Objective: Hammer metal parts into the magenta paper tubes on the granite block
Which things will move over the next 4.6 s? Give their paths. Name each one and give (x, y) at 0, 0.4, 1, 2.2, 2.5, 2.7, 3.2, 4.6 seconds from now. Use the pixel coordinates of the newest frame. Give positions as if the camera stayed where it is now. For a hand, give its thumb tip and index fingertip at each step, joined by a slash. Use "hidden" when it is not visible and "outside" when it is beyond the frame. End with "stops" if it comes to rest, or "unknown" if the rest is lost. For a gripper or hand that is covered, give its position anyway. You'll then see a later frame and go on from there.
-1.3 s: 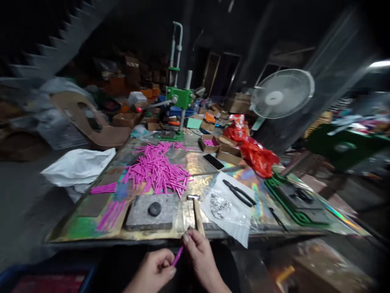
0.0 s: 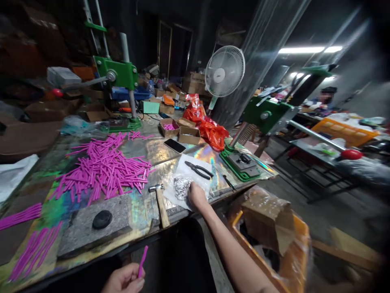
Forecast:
magenta paper tube: hidden (142, 266) (145, 244) (121, 251) (121, 254) (119, 256) (105, 252) (95, 222)
small metal part: hidden (190, 194) (153, 245) (139, 263) (138, 263) (138, 263) (126, 259) hidden
right hand: (187, 189)/(189, 187) (187, 188)/(188, 194) (152, 245)/(158, 253) (139, 258)/(143, 272) (137, 259)/(142, 271) (137, 259)/(142, 270) (126, 255)/(132, 262) (161, 218)/(163, 207)

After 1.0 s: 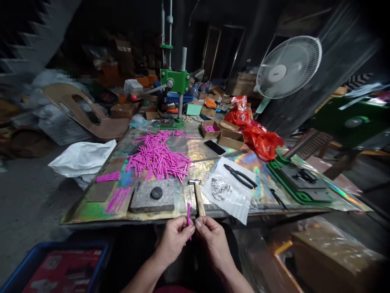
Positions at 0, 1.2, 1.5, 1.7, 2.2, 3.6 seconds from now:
magenta paper tube: (189, 219) (172, 216) (173, 218) (172, 218) (162, 212) (154, 190)
small metal part: (196, 222) (185, 231) (185, 230) (184, 230) (175, 223) hidden
left hand: (195, 226)/(192, 233) (181, 218)/(178, 220) (182, 219)/(179, 224) (179, 218)/(180, 223) (169, 212)/(170, 214) (155, 192)/(159, 194)
right hand: (196, 221)/(199, 231) (185, 227)/(186, 239) (185, 226)/(186, 238) (185, 226)/(186, 237) (177, 220)/(178, 228) (198, 206)/(200, 198)

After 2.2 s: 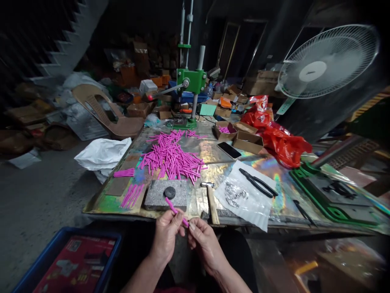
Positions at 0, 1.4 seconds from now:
magenta paper tube: (176, 212) (168, 189)
left hand: (184, 213)/(184, 216) (169, 191)/(172, 194)
right hand: (191, 222)/(192, 231) (211, 210)/(213, 202)

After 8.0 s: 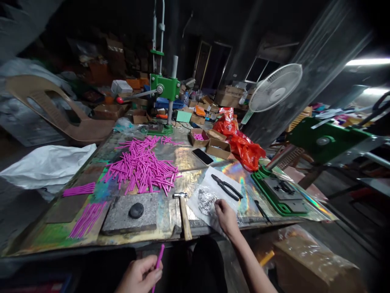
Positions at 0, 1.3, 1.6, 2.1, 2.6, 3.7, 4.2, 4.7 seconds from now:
magenta paper tube: hidden (153, 246) (153, 246) (154, 246) (151, 245) (148, 243) (121, 211) (125, 210)
small metal part: (216, 202) (168, 265) (168, 266) (169, 265) (167, 265) (163, 257) hidden hidden
right hand: (215, 203)/(214, 206) (169, 265)/(172, 256) (170, 264)/(173, 256) (170, 263)/(174, 254) (169, 263)/(172, 255) (165, 252)/(168, 241) unknown

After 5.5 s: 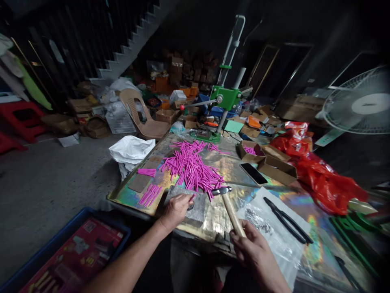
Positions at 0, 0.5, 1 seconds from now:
wooden-handled hammer: (230, 208) (239, 190) (234, 191)
right hand: (232, 233)/(233, 230) (239, 227)/(234, 198) (237, 228)/(229, 201)

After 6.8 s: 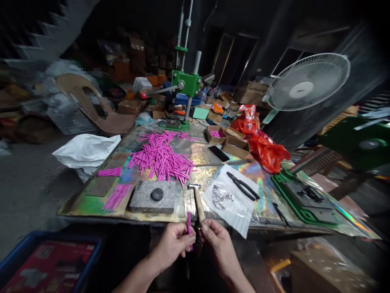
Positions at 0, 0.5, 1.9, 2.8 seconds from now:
magenta paper tube: (190, 230) (181, 230) (167, 218) (146, 189)
small metal part: (200, 227) (190, 233) (180, 231) hidden
left hand: (198, 236)/(195, 240) (189, 232)/(187, 239) (175, 219)/(174, 222) (153, 191)/(152, 193)
right hand: (202, 224)/(205, 234) (191, 232)/(194, 243) (181, 227)/(182, 237) (189, 233)/(188, 239)

